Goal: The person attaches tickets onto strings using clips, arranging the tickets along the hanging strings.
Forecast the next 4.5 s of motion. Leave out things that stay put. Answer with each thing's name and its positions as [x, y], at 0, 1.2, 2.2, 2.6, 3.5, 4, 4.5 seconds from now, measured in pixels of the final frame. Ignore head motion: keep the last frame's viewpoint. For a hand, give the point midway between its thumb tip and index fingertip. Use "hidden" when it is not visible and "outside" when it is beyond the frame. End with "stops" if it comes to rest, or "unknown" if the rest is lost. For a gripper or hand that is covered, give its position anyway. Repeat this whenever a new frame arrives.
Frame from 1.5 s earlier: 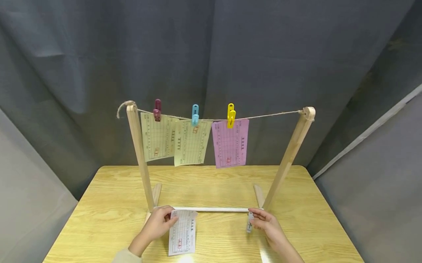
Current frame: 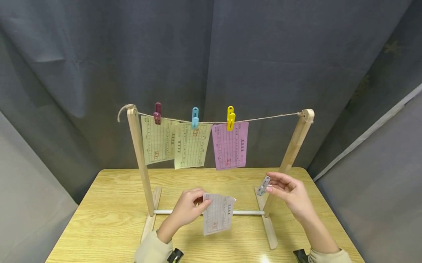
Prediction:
white paper ticket: [218, 214] [239, 189] [262, 169] [267, 160] [270, 149] [270, 149] hidden
gray plastic clip: [264, 186] [277, 153] [292, 114] [287, 106] [284, 104] [283, 106] hidden
left hand: [215, 200] [235, 177] [254, 153] [261, 143] [265, 135] [265, 134] unknown
right hand: [271, 180] [286, 152] [303, 110] [298, 102] [293, 96] [293, 96] unknown

